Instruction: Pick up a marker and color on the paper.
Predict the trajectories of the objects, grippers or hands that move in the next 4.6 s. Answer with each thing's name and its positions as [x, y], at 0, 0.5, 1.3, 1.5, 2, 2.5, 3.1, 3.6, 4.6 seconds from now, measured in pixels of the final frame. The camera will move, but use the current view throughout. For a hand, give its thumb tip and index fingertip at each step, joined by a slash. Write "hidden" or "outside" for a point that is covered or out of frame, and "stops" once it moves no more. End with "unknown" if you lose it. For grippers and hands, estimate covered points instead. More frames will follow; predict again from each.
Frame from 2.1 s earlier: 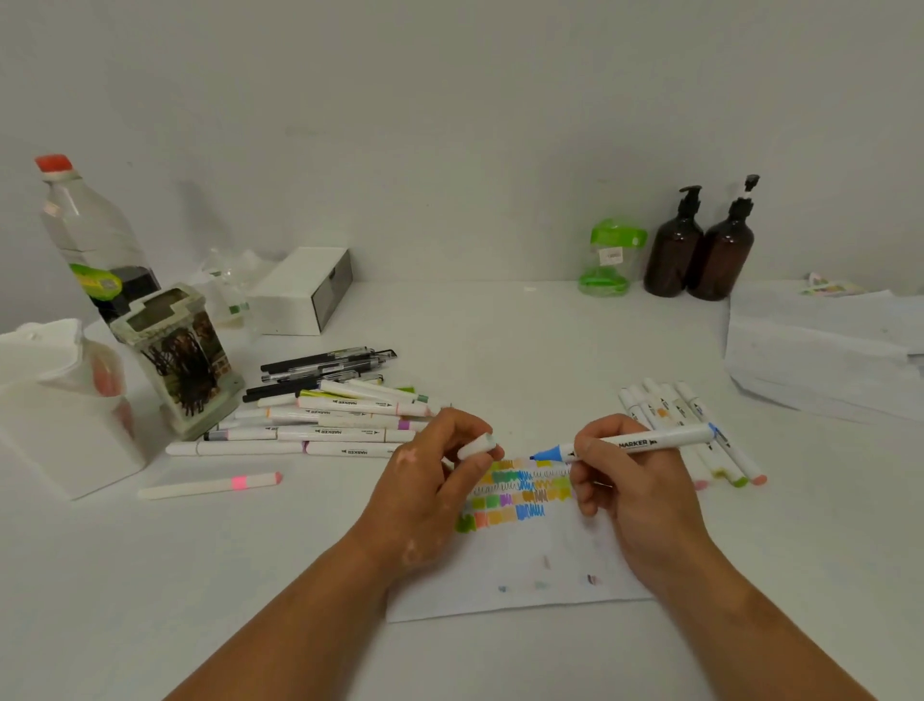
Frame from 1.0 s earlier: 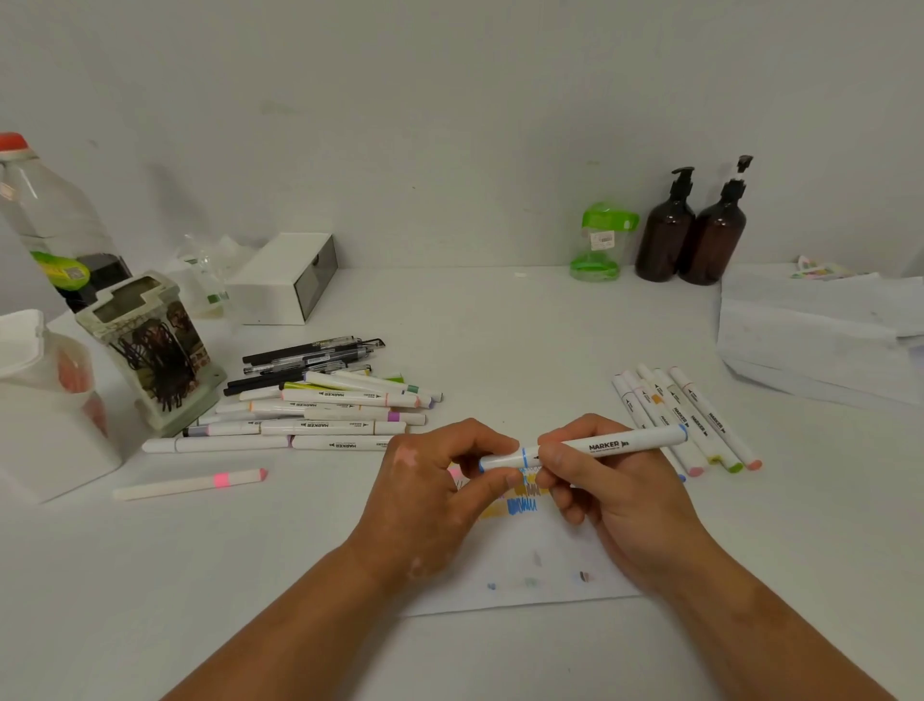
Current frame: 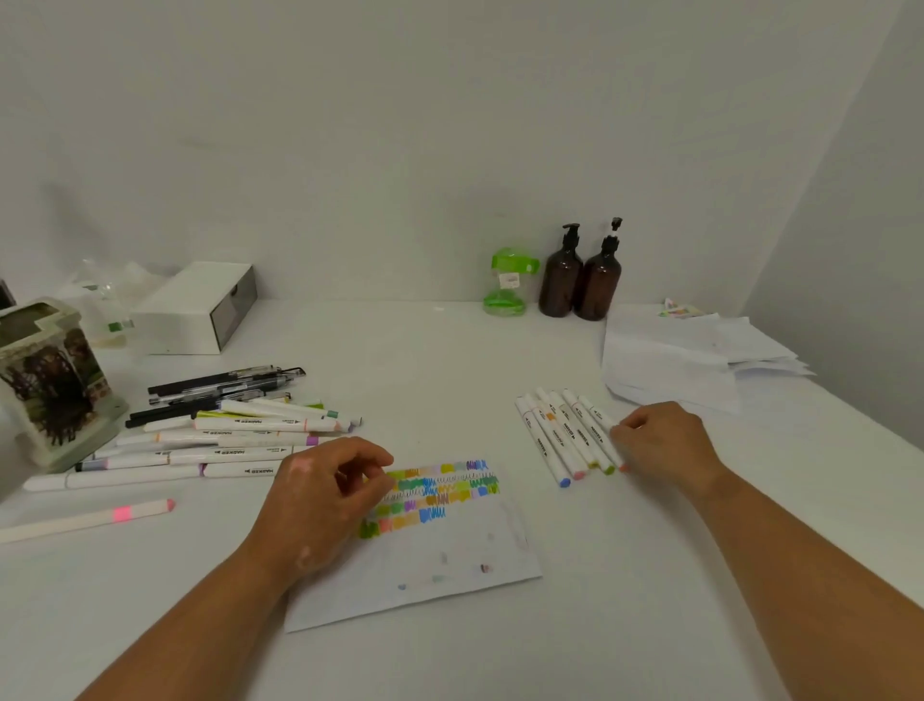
white marker with neon pink band: [84, 522] [84, 522] [384, 498] [443, 519] [476, 536] [542, 470] [496, 485] [498, 488] [546, 461]
white cap of neon pink marker: [153, 507] [220, 492] [345, 463] [371, 512] hidden hidden hidden hidden hidden
left hand: [387, 482]/[391, 467] [278, 483]/[284, 473] [370, 489]/[377, 461] [394, 529]/[398, 501] [444, 545]/[444, 550] [449, 538]/[435, 467] [448, 545]/[431, 485] [448, 547]/[429, 488] [387, 476]/[406, 464]
right hand: [622, 434]/[620, 451] [547, 465]/[555, 463] [413, 549]/[417, 535] [457, 515]/[450, 524] [459, 550]/[459, 533] [501, 474]/[494, 480] [463, 501]/[461, 500] [469, 499]/[469, 503] [505, 469]/[516, 472]

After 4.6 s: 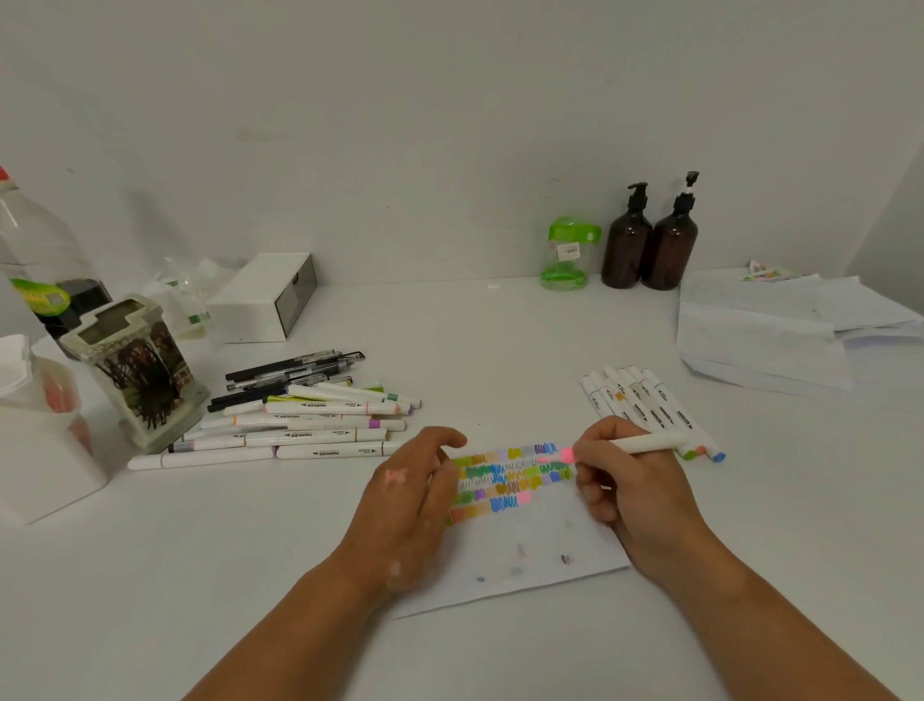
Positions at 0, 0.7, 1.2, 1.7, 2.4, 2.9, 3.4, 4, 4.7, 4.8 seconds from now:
white marker with neon pink band: [621, 447] [580, 461] [553, 474] [529, 478] [696, 419] stops
white cap of neon pink marker: hidden [478, 484] [483, 490] [466, 469] hidden hidden hidden hidden hidden hidden
white marker with dark brown tip: [344, 451] [344, 451] [344, 451] [344, 451] [344, 451] [344, 451] [352, 460] [378, 399] [564, 503] [580, 503]
left hand: [448, 461]/[467, 449] [489, 491]/[500, 478] [493, 492]/[508, 457] [467, 474]/[481, 459] [449, 481]/[459, 478] [374, 442]/[384, 428] [368, 461]/[366, 438] [388, 397]/[386, 382] [514, 483]/[526, 464] [525, 487]/[530, 483]
right hand: [573, 454]/[585, 458] [563, 464]/[554, 463] [533, 476]/[525, 473] [544, 488]/[538, 476] [722, 432]/[732, 458] [563, 509]/[563, 521] [557, 502]/[556, 515] [533, 513]/[531, 509] [570, 493]/[563, 465] [581, 483]/[572, 468]

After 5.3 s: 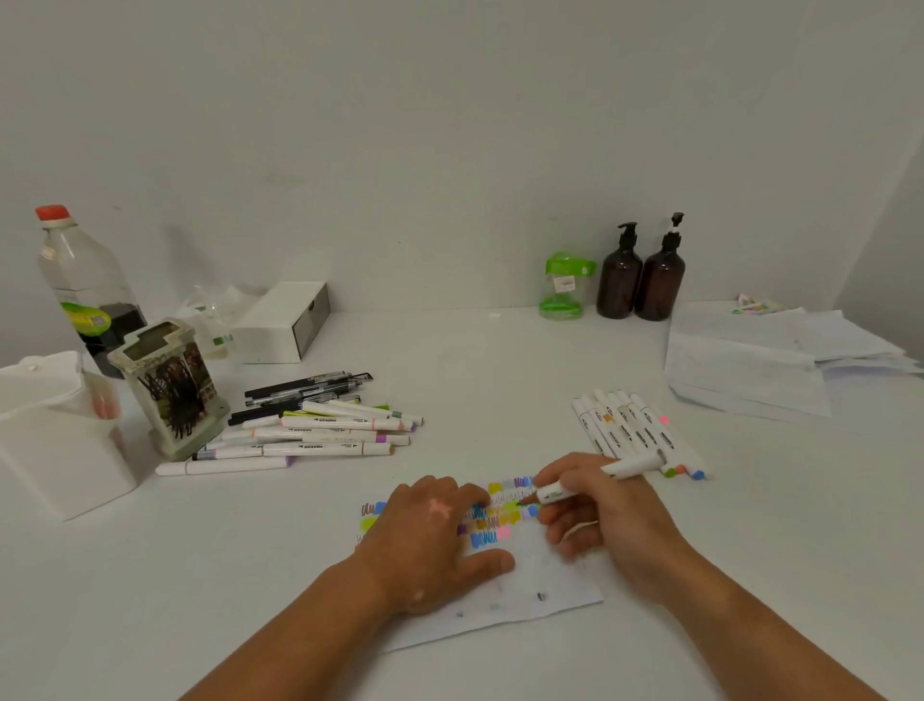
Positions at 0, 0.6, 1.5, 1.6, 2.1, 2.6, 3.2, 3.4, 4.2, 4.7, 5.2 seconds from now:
white marker with dark brown tip: [592, 478] [565, 488] [572, 490] [572, 488] [615, 457] [589, 460] [546, 481] [545, 481] [500, 506] [697, 434] [701, 446]
white cap of dark brown marker: hidden hidden hidden hidden hidden [446, 474] [472, 493] [471, 491] [446, 481] [670, 412] hidden
left hand: [518, 553]/[493, 490] [508, 551]/[484, 487] [507, 555]/[484, 488] [507, 554]/[484, 488] [459, 504]/[459, 474] [459, 485]/[447, 444] [474, 499]/[484, 481] [477, 496]/[488, 485] [441, 490]/[451, 457] [455, 501]/[457, 491] [448, 498]/[452, 498]
right hand: [558, 483]/[539, 491] [523, 514]/[522, 511] [527, 513]/[530, 514] [527, 515]/[532, 517] [557, 467]/[566, 475] [550, 468]/[548, 472] [512, 490]/[507, 479] [512, 490]/[507, 479] [511, 520]/[512, 513] [721, 451]/[730, 470] [598, 480]/[601, 484]

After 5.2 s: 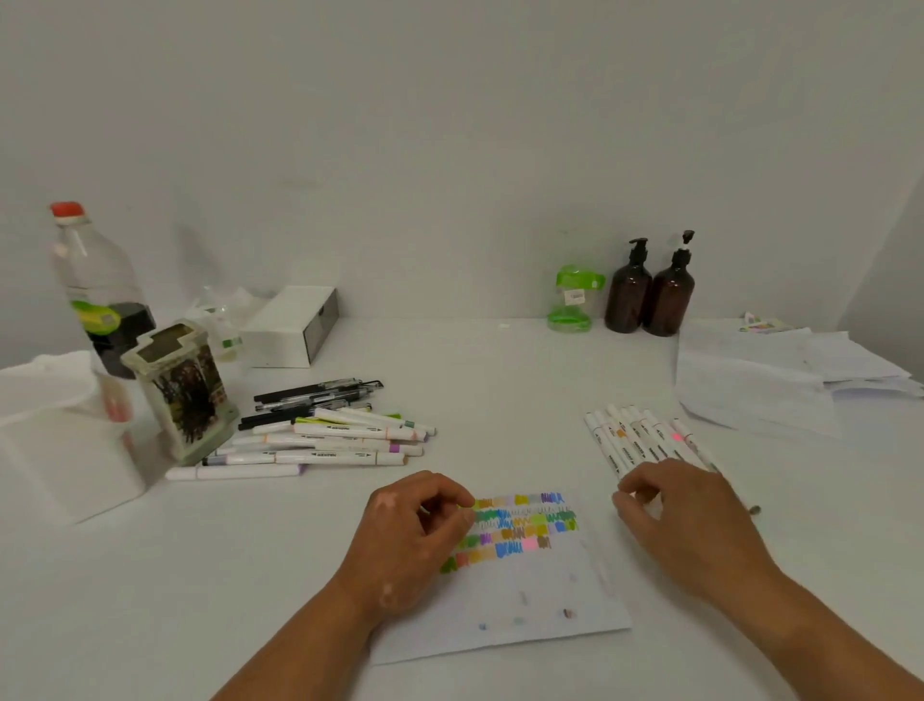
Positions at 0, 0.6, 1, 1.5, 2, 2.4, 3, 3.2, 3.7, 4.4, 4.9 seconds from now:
white marker with ochre tip: [344, 458] [357, 458] [384, 472] [481, 485] [523, 514] [553, 530] [594, 521] [586, 535] [577, 543] stops
white marker with purple tip: [235, 471] [235, 471] [235, 471] [235, 471] [235, 471] [235, 471] [235, 471] [128, 679] [273, 566] [298, 488] [299, 494]
white marker with pale pink ends: hidden hidden [272, 480] [284, 497] stops
left hand: [468, 512]/[473, 512] [334, 469]/[351, 454] [384, 478]/[394, 460] [477, 482]/[469, 472] [487, 512]/[498, 487] [528, 545]/[524, 520] [275, 654]/[289, 627] outside/[162, 658] [253, 580]/[267, 558] [307, 487]/[309, 470] [308, 495]/[313, 475]
right hand: [618, 498]/[621, 502] [549, 530]/[549, 536] [547, 530]/[547, 533] [498, 543]/[509, 497] [545, 508]/[544, 503] [528, 537]/[531, 528] [558, 522]/[540, 524] [543, 534]/[530, 534] [532, 539]/[523, 540] [545, 545]/[529, 539] [544, 543]/[528, 537]

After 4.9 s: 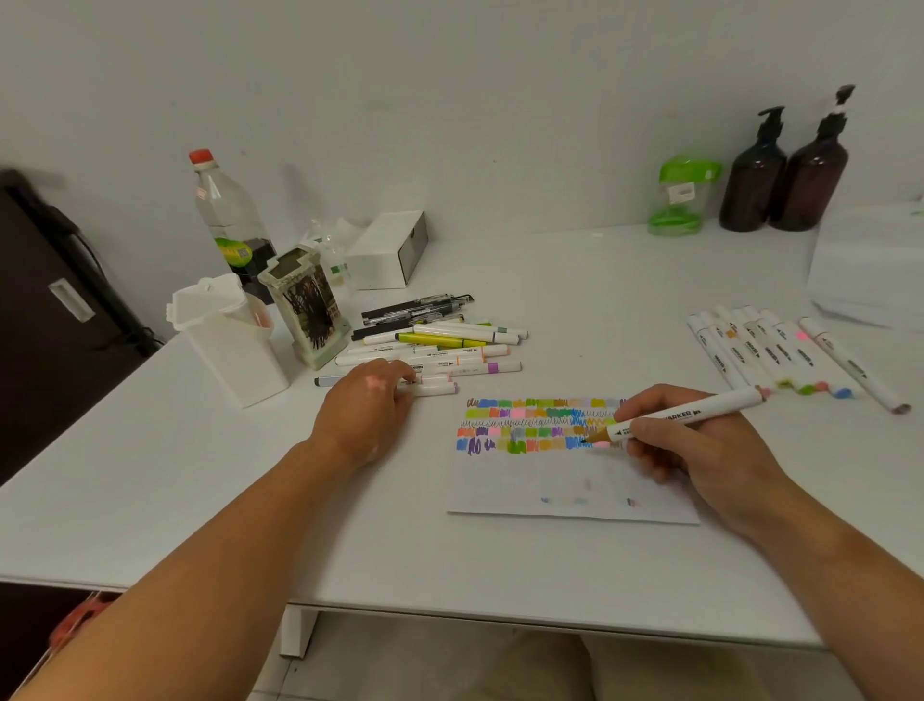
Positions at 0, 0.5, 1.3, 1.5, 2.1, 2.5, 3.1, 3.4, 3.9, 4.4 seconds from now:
white marker with ochre tip: [676, 416] [708, 404] [669, 407] [668, 411] [672, 406] [689, 401] [680, 382] [671, 386] [640, 401] [640, 425]
paper with colorful swatches: [563, 457] [571, 458] [546, 465] [548, 466] [550, 461] [550, 456] [562, 452] stops
left hand: [412, 389]/[415, 374] [591, 469]/[583, 414] [609, 468]/[584, 420] [609, 468]/[585, 418] [610, 468]/[585, 419] [606, 466]/[585, 414] [563, 409]/[559, 398] [571, 416]/[573, 406] [569, 421]/[571, 407] [567, 423]/[579, 415]
right hand: [635, 425]/[619, 420] [649, 411]/[647, 415] [615, 431]/[615, 429] [616, 436]/[614, 431] [620, 432]/[619, 431] [631, 423]/[634, 424] [634, 391]/[633, 394] [625, 399]/[626, 401] [602, 407]/[600, 408] [648, 436]/[640, 424]

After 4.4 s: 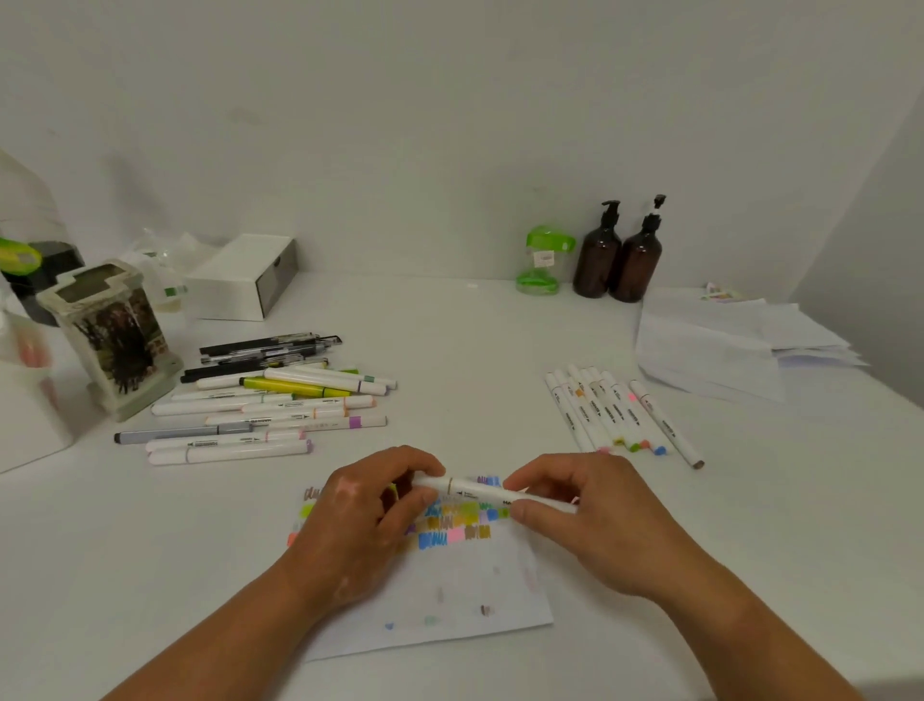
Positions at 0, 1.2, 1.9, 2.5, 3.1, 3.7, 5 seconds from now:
white marker with ochre tip: [500, 496] [677, 426] stops
white marker with purple tip: [231, 452] [226, 452] [355, 447] [489, 502] [548, 513] [556, 464] [544, 480]
paper with colorful swatches: [423, 562] [423, 562] [423, 562] [423, 562] [423, 562] [402, 541] [404, 536]
left hand: [430, 489]/[441, 482] [351, 458]/[361, 445] [358, 406]/[366, 389] [437, 509]/[438, 484] [503, 537]/[496, 522] [494, 536]/[470, 473] [497, 542]/[470, 476]
right hand: [507, 504]/[500, 492] [572, 465]/[572, 457] [489, 506]/[494, 505] [501, 522]/[504, 489] [492, 533]/[493, 527] [496, 485]/[505, 486] [497, 504]/[494, 504]

